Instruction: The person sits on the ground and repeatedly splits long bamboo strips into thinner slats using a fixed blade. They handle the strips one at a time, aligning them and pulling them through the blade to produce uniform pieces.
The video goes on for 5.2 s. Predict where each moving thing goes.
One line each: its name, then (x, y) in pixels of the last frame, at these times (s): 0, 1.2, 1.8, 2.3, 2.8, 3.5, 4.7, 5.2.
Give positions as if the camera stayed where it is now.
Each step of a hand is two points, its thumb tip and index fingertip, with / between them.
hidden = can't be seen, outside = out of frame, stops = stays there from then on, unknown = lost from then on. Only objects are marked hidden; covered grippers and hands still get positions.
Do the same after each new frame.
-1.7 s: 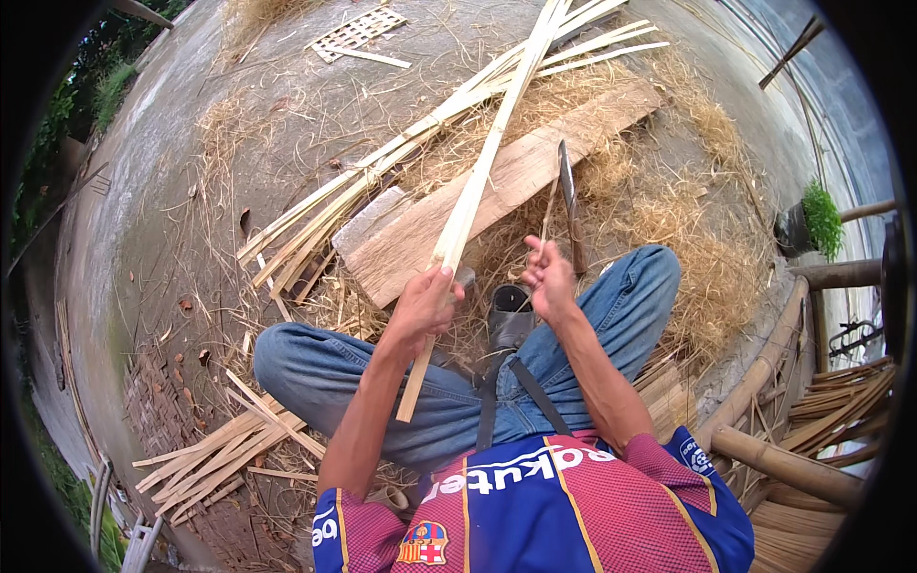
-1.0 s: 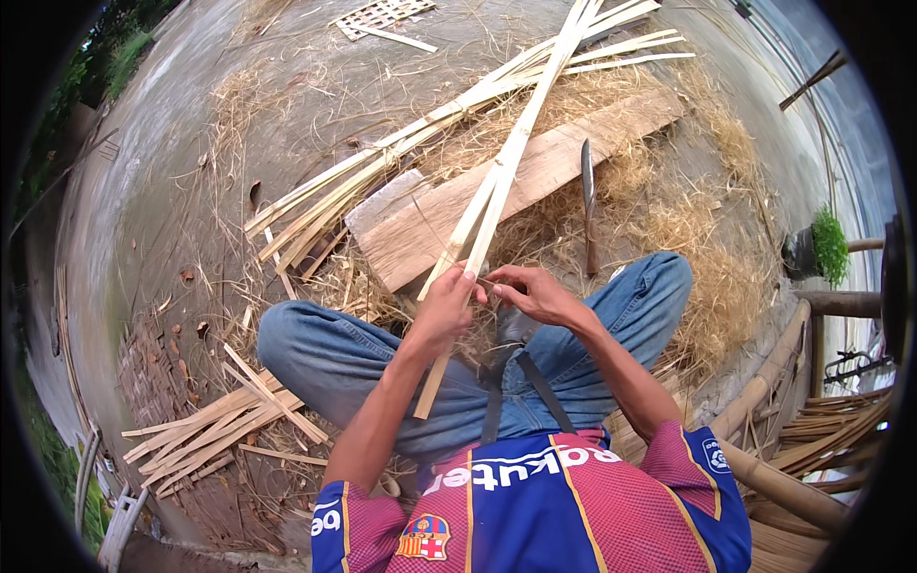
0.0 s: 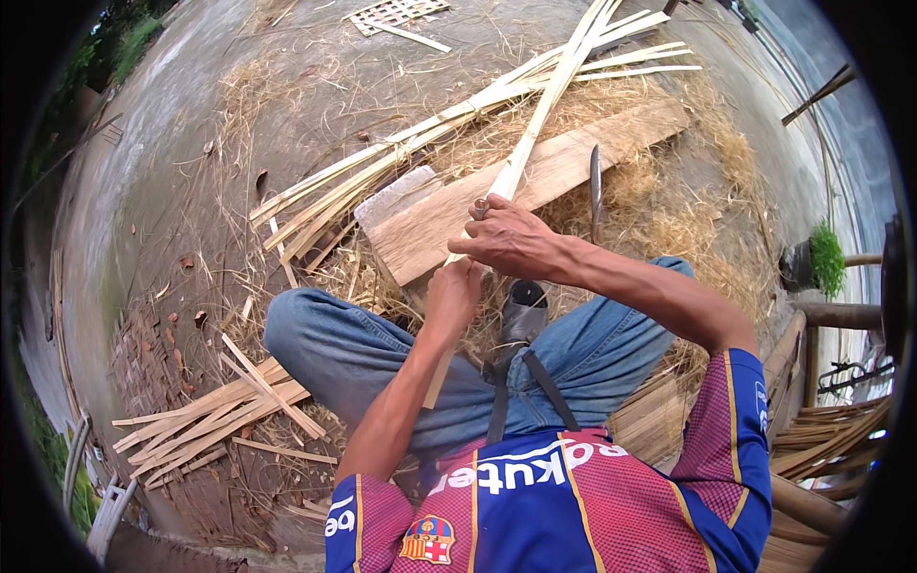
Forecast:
small bundle of pale bamboo slats: (512, 172) (511, 173) (509, 172) (507, 167) (517, 161) (519, 152) (534, 165) (532, 168)
thin bamboo sliver: hidden (482, 265) (474, 262) (466, 257) (482, 255) hidden hidden hidden
left hand: (480, 265)/(478, 279) (481, 265)/(472, 275) (485, 284)/(457, 259) (479, 282)/(450, 265) (488, 265)/(472, 240) (471, 245)/(467, 249) (509, 268)/(492, 255) (499, 259)/(488, 253)
right hand: (479, 258)/(472, 252) (495, 264)/(510, 259) (496, 250)/(509, 249) (454, 234)/(469, 234) (494, 249)/(501, 251) (493, 183)/(506, 191) (533, 194)/(545, 196) (519, 264)/(523, 258)

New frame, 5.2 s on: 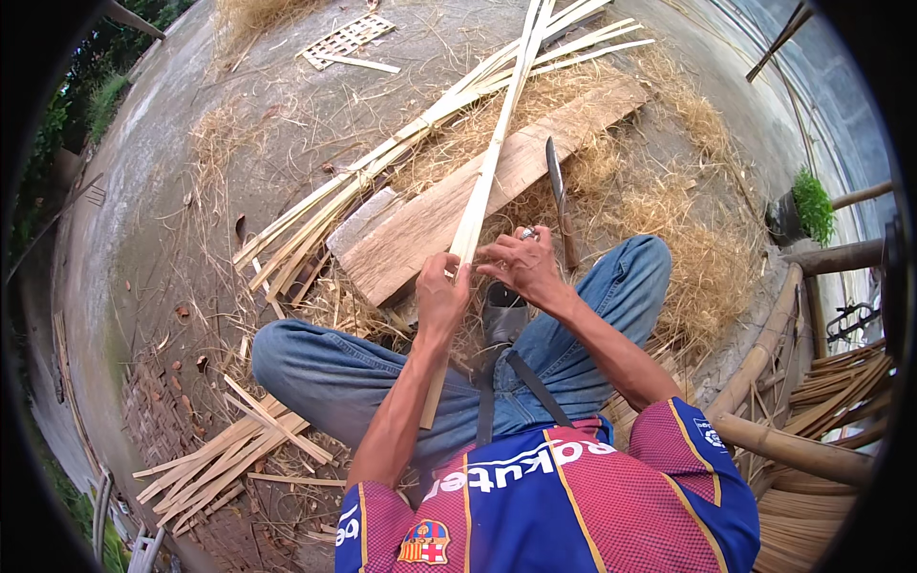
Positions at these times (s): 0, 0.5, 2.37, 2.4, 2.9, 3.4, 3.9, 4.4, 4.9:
small bundle of pale bamboo slats: (487, 172) (489, 168) (503, 141) (502, 137) (489, 142) (479, 150) stops
left hand: (466, 267)/(455, 262) (466, 272)/(456, 270) (453, 283)/(463, 292) (453, 277)/(463, 286) (430, 252)/(428, 253) (225, 385)/(232, 373) (317, 449)/(311, 454) (324, 460)/(324, 469) (308, 441)/(306, 443)
right hand: (486, 268)/(489, 261) (485, 300)/(493, 297) (532, 160)/(530, 170) (540, 163)/(536, 173) (527, 220)/(516, 236) (505, 233)/(500, 247) (501, 253)/(504, 264) (504, 257)/(506, 267) (506, 259)/(507, 268)

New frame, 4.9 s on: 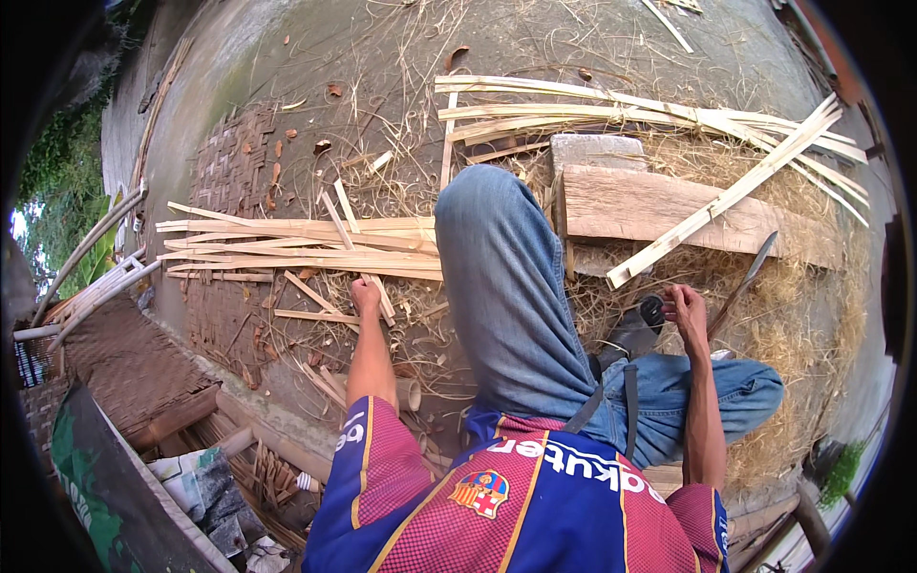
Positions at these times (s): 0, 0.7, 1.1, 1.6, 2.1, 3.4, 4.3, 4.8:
bunch of long tan bamboo strips: (327, 241) (323, 243) (328, 226) (589, 119) (627, 135) (735, 171) (674, 157) (630, 122)
thin bamboo sliver: hidden hidden hidden (553, 220) (731, 278) hidden hidden hidden
left hand: (369, 281)/(364, 281) (306, 232)/(328, 229) (290, 215)/(299, 205) (756, 92)/(786, 107) (360, 197)/(380, 221) (402, 91)/(437, 84) (412, 93)/(458, 85) (425, 90)/(470, 79)
right hand: (675, 286)/(667, 291) (673, 243)/(662, 255) (701, 266)/(688, 273) (632, 151)/(644, 124) (852, 164)/(829, 151) (740, 186)/(742, 174) (755, 169)/(747, 180) (575, 131)/(591, 134)

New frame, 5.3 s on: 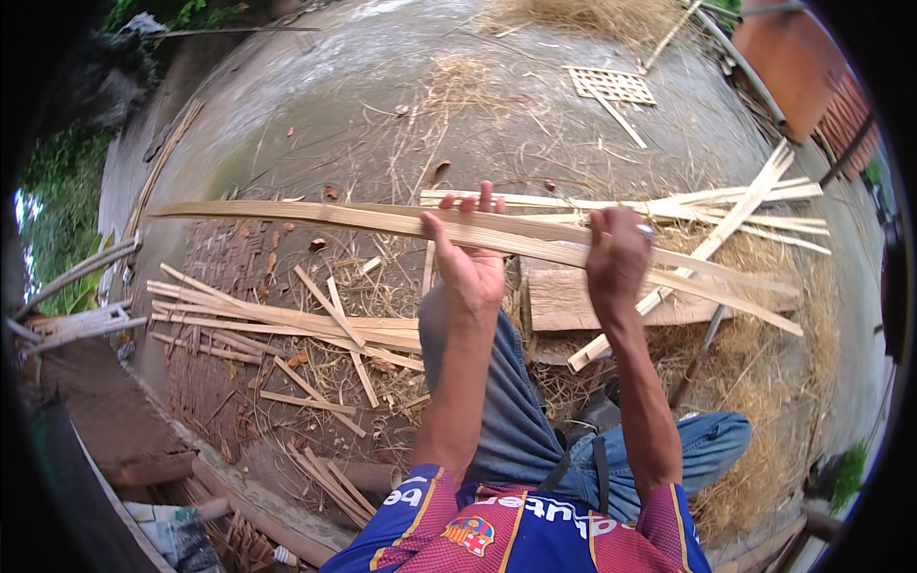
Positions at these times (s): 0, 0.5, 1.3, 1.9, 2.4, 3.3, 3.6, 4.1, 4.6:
bunch of long tan bamboo strips: (494, 233) (663, 292) (714, 295) (655, 317) (639, 335) (645, 337) (643, 337) (645, 338) (648, 332)
left hand: (421, 214)/(450, 201) (486, 285)/(519, 285) (523, 462)/(514, 398) (624, 365)/(619, 354) (617, 349)/(615, 341) (626, 349)/(623, 341) (624, 352)/(621, 343) (620, 351)/(618, 340) (630, 359)/(628, 341)
right hand: (591, 214)/(598, 225) (643, 272)/(618, 256) (792, 207)/(776, 204) (657, 359)/(641, 356) (637, 353)/(632, 353) (686, 349)/(683, 351) (644, 347)/(645, 352) (638, 355)/(640, 358) (654, 347)/(650, 337)

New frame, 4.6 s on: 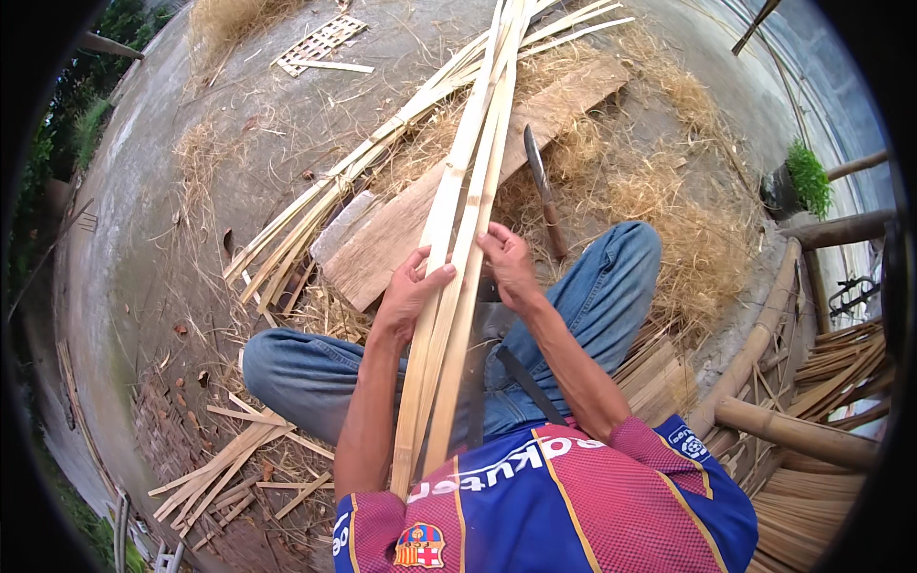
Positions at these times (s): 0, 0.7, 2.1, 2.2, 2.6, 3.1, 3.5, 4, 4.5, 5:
bunch of long tan bamboo strips: (458, 229) (469, 226) (473, 232) (480, 235) (470, 226) (474, 219) (474, 223) (480, 234) (488, 217) (482, 215)
left hand: (452, 272)/(446, 253) (438, 263)/(435, 259) (432, 287)/(426, 275) (440, 285)/(435, 272) (456, 272)/(462, 272) (465, 298)/(453, 271) (467, 304)/(454, 274) (441, 291)/(424, 270) (435, 250)/(449, 265) (460, 271)/(467, 288)
right hand: (479, 235)/(472, 228) (480, 238)/(477, 236) (471, 246)/(464, 246) (478, 246)/(472, 246) (484, 239)/(467, 243) (486, 239)/(469, 237) (469, 242)/(463, 238) (481, 243)/(476, 246) (476, 237)/(473, 241) (480, 237)/(475, 237)

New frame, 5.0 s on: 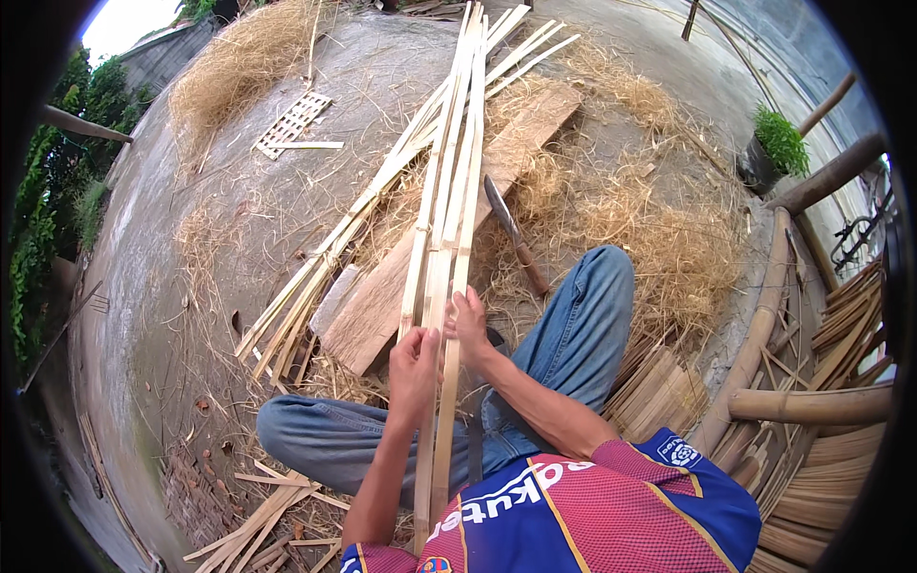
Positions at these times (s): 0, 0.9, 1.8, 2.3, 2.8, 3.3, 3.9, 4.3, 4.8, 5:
bunch of long tan bamboo strips: (451, 272) (454, 284) (446, 284) (444, 259) (434, 264) (446, 266) stops
left hand: (433, 329)/(444, 342) (445, 329)/(451, 345) (431, 347)/(452, 349) (441, 289)/(465, 292) (439, 288)/(459, 289) (450, 295)/(463, 297) stops
right hand: (457, 291)/(453, 292) (466, 287)/(451, 285) (454, 211)/(450, 213) (454, 394)/(449, 350) (445, 409)/(432, 378) (450, 375)/(457, 378) (454, 375)/(461, 381) (453, 380)/(464, 388) (455, 362)/(463, 371) (452, 363)/(461, 368)

